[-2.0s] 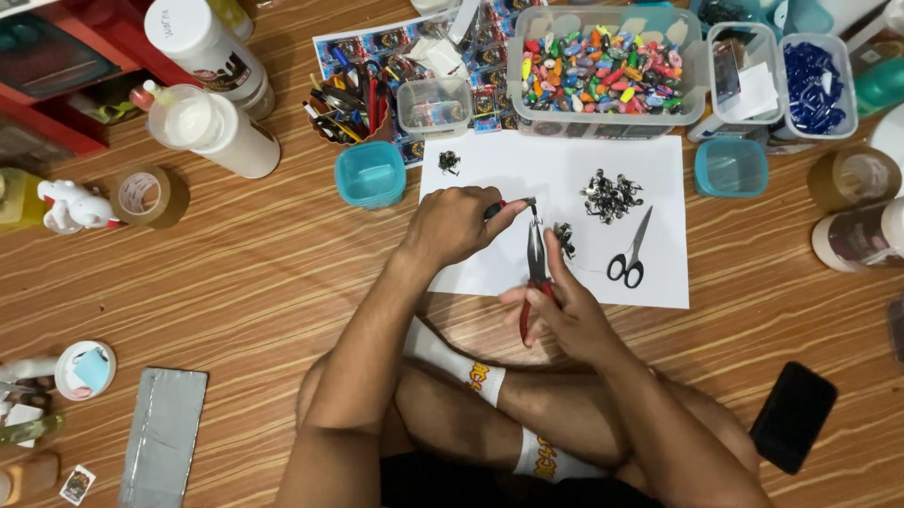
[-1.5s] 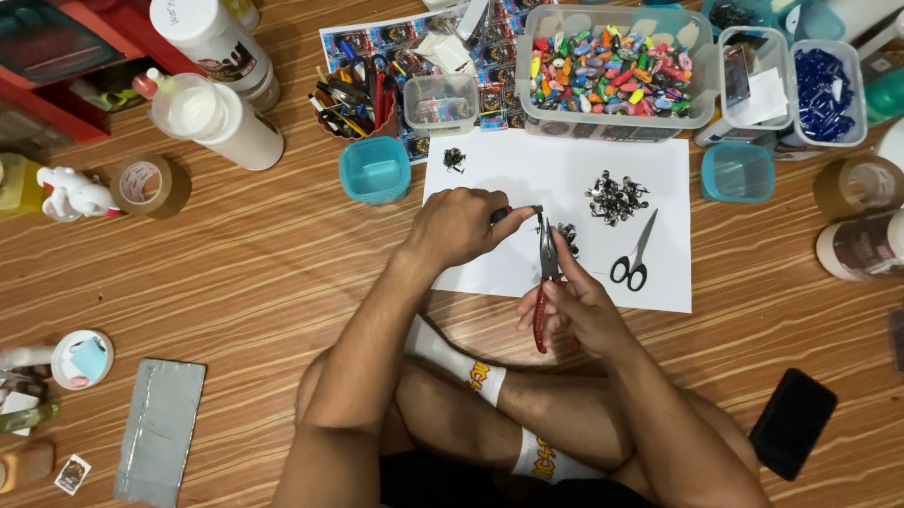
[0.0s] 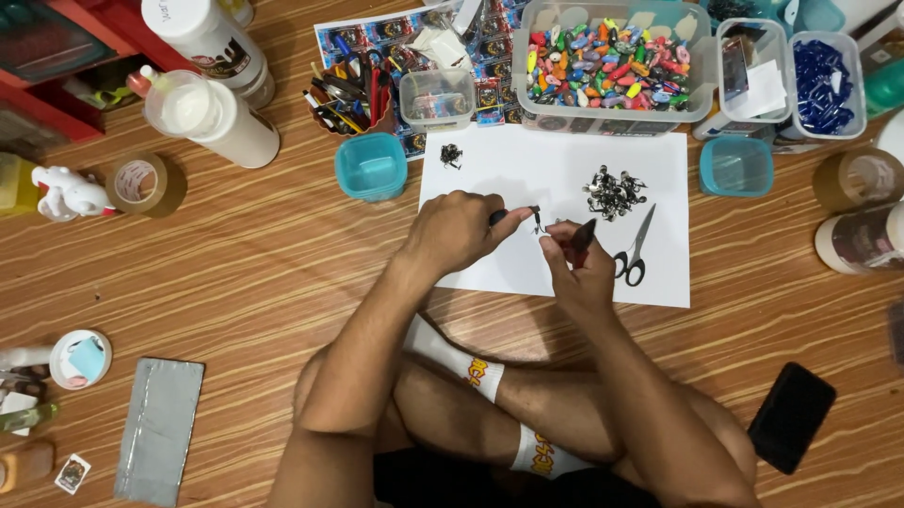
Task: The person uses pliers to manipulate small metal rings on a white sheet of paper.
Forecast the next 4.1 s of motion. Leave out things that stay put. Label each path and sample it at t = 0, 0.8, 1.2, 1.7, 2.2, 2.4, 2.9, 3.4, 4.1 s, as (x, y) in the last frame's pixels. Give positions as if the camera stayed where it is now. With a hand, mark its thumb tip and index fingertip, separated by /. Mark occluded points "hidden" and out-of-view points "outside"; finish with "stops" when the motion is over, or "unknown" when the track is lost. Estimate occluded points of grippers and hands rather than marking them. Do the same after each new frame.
red-handled long-nose pliers: (581, 243) (610, 210) (612, 220) (595, 245) (608, 237) (603, 241) stops
small red-and-black pliers: (500, 216) (519, 210) (522, 207) (518, 204) (512, 200) (512, 201) (518, 203) (523, 216) (511, 199)
small metal clasp with ring: (538, 223) (560, 225) (556, 224) (543, 232) (538, 229) (538, 228) (538, 232) (539, 241) (540, 221)
left hand: (520, 213)/(493, 229) (542, 215)/(544, 215) (544, 218)/(546, 220) (535, 221)/(535, 218) (526, 219)/(527, 217) (526, 218)/(528, 217) (533, 221)/(532, 221) (542, 227)/(537, 226) (533, 205)/(532, 209)
right hand: (543, 241)/(549, 231) (580, 214)/(574, 227) (570, 223)/(568, 226) (552, 244)/(557, 234) (608, 245)/(599, 226) (607, 254)/(596, 230) (605, 252)/(591, 234) (606, 252)/(596, 236) (573, 246)/(571, 227)

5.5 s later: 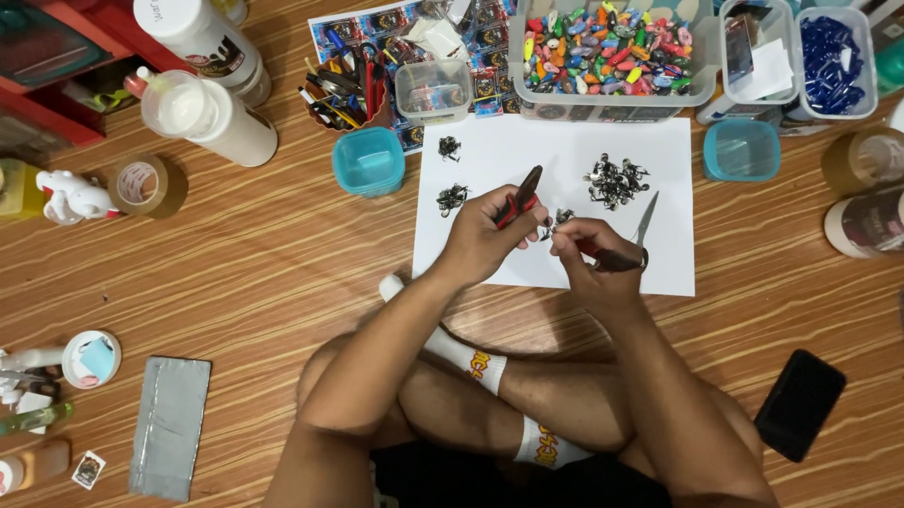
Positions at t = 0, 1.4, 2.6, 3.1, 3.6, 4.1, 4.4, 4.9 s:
red-handled long-nose pliers: (605, 257) (594, 235) (586, 230) (648, 203) (567, 226) (596, 210) (589, 212) (587, 209)
right hand: (556, 236)/(561, 228) (604, 242)/(591, 222) (554, 229)/(555, 229) (623, 204)/(620, 203) (569, 232)/(561, 214) (588, 224)/(593, 223) (592, 231)/(589, 211) (584, 225)/(587, 212)

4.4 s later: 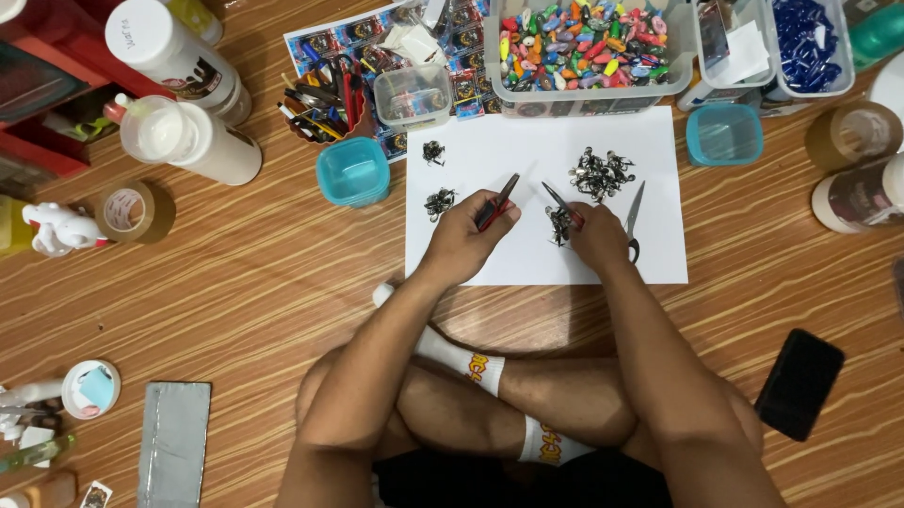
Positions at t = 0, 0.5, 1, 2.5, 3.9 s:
red-handled long-nose pliers: (572, 214) (570, 211) (587, 204) (572, 219) (597, 192)
small red-and-black pliers: (496, 206) (496, 205) (493, 207) (496, 209) (521, 209)
left hand: (517, 218)/(512, 214) (515, 217)/(511, 214) (516, 220)/(513, 215) (516, 223)/(513, 218) (541, 222)/(537, 211)
right hand: (576, 233)/(572, 213) (568, 228)/(571, 214) (575, 217)/(578, 213) (565, 238)/(567, 232) (566, 214)/(567, 188)

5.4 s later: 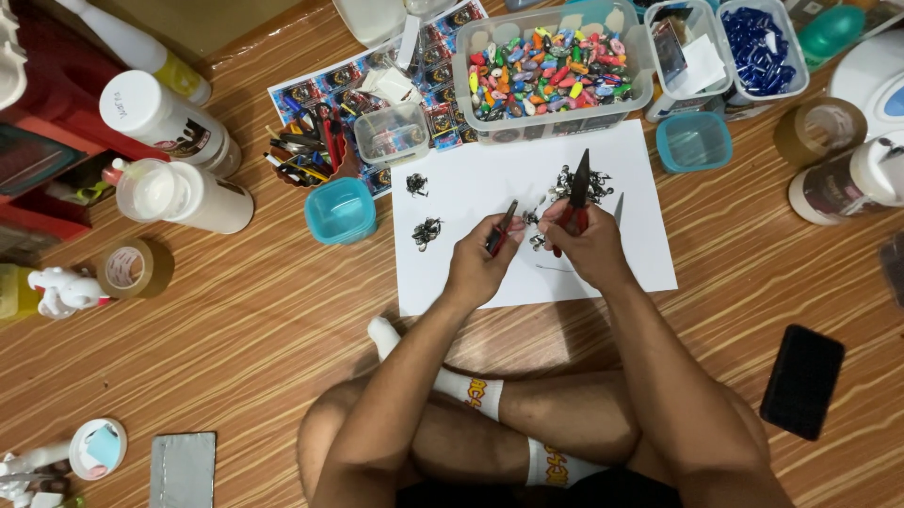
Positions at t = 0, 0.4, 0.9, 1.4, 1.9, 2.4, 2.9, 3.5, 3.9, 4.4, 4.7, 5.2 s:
red-handled long-nose pliers: (576, 206) (574, 206) (571, 208) (577, 207) (584, 210) (586, 221) (575, 211) (557, 248) (544, 267) stops
small red-and-black pliers: (500, 231) (500, 228) (492, 222) (488, 225) (485, 219) (488, 221) (495, 230) (474, 231) (472, 251) stops
small metal clasp with ring: (531, 219) (530, 224) (529, 224) (529, 221) (526, 216) (534, 222) (528, 223) (519, 233) (507, 244) stops
left hand: (519, 239)/(517, 222) (520, 239)/(519, 222) (515, 228)/(512, 211) (518, 232)/(509, 212) (516, 231)/(504, 210) (521, 233)/(509, 213) (517, 233)/(512, 214) (478, 242)/(485, 240) (476, 260)/(484, 251) (479, 264)/(479, 262) stops
right hand: (544, 227)/(550, 214) (542, 232)/(546, 218) (544, 231)/(546, 221) (545, 228)/(549, 217) (549, 218)/(553, 211) (548, 218)/(556, 212) (551, 213)/(548, 216) (528, 236)/(533, 240) (521, 250)/(523, 254) stops

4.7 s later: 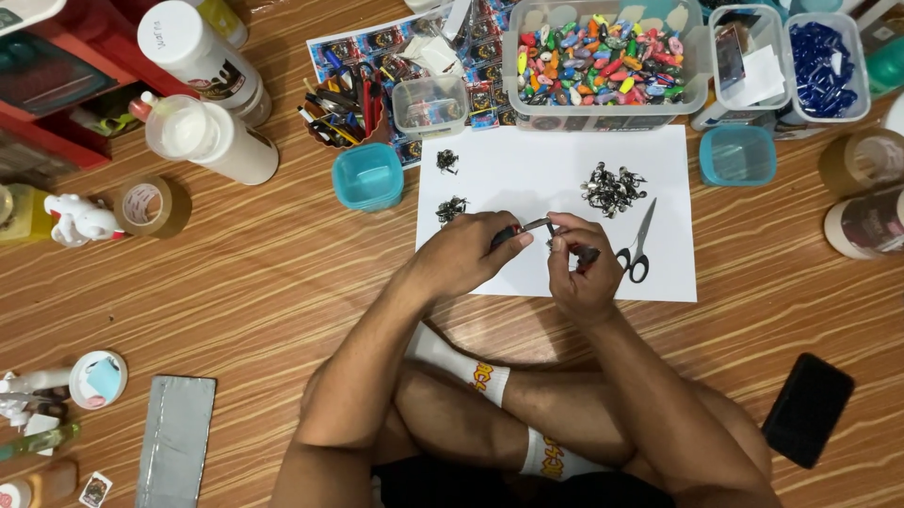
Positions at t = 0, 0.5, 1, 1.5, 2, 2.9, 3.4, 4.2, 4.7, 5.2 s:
red-handled long-nose pliers: (585, 255) (583, 256) (583, 255) (574, 262) (537, 256) (545, 255) (538, 254) (541, 255) (543, 276) (559, 256)
small red-and-black pliers: (508, 233) (511, 232) (510, 231) (492, 204) (494, 206) stops
small metal clasp with ring: (551, 229) (551, 228) (551, 227) (526, 208) (528, 205) (533, 203) (533, 199) (535, 202) (534, 211) (535, 213)
left hand: (520, 241)/(517, 241) (520, 242)/(515, 243) (522, 240)/(515, 243) (503, 209)/(486, 211) (507, 211)/(489, 214) (517, 211)/(496, 207) (519, 206)/(498, 206) (522, 207)/(500, 215) stops
right hand: (560, 235)/(560, 241) (558, 235)/(558, 241) (558, 235)/(558, 239) (571, 273)/(573, 219) (535, 269)/(541, 212) (546, 262)/(545, 212) (535, 261)/(547, 209) (542, 257)/(546, 211) (534, 289)/(529, 245) (558, 265)/(545, 240)

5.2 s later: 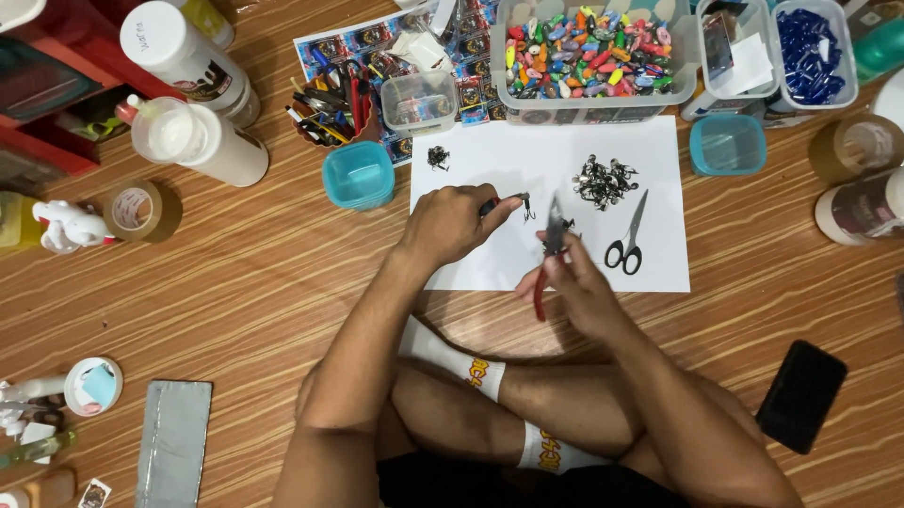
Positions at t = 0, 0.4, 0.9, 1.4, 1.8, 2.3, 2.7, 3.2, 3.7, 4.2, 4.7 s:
red-handled long-nose pliers: (554, 250) (534, 259) (538, 255) (532, 258) (591, 235) (583, 227) (607, 205) (600, 204) (601, 244) (591, 252) (588, 251)
small red-and-black pliers: (492, 205) (494, 206) (497, 206) (493, 204) (491, 203) (498, 209) (504, 205) (519, 213) (511, 220) (516, 226) (516, 227)
small metal clasp with ring: (528, 207) (531, 203) (534, 202) (529, 200) (529, 211) (536, 216) (555, 217) (555, 226) (538, 218) (540, 226) (537, 226)
left hand: (512, 204)/(489, 214) (515, 207)/(493, 215) (519, 206)/(498, 215) (515, 204)/(498, 212) (513, 204)/(490, 211) (520, 210)/(498, 219) (526, 213)/(521, 207) (543, 226)/(543, 226) (530, 231)/(540, 206) (535, 239)/(542, 215) (532, 240)/(546, 219)
right hand: (552, 259)/(539, 234) (530, 271)/(546, 215) (542, 254)/(548, 211) (524, 271)/(546, 209) (575, 242)/(567, 225) (546, 233)/(552, 224) (577, 209)/(572, 213) (571, 216)/(567, 220) (605, 260)/(590, 236) (598, 269)/(576, 250) (586, 265)/(577, 256)

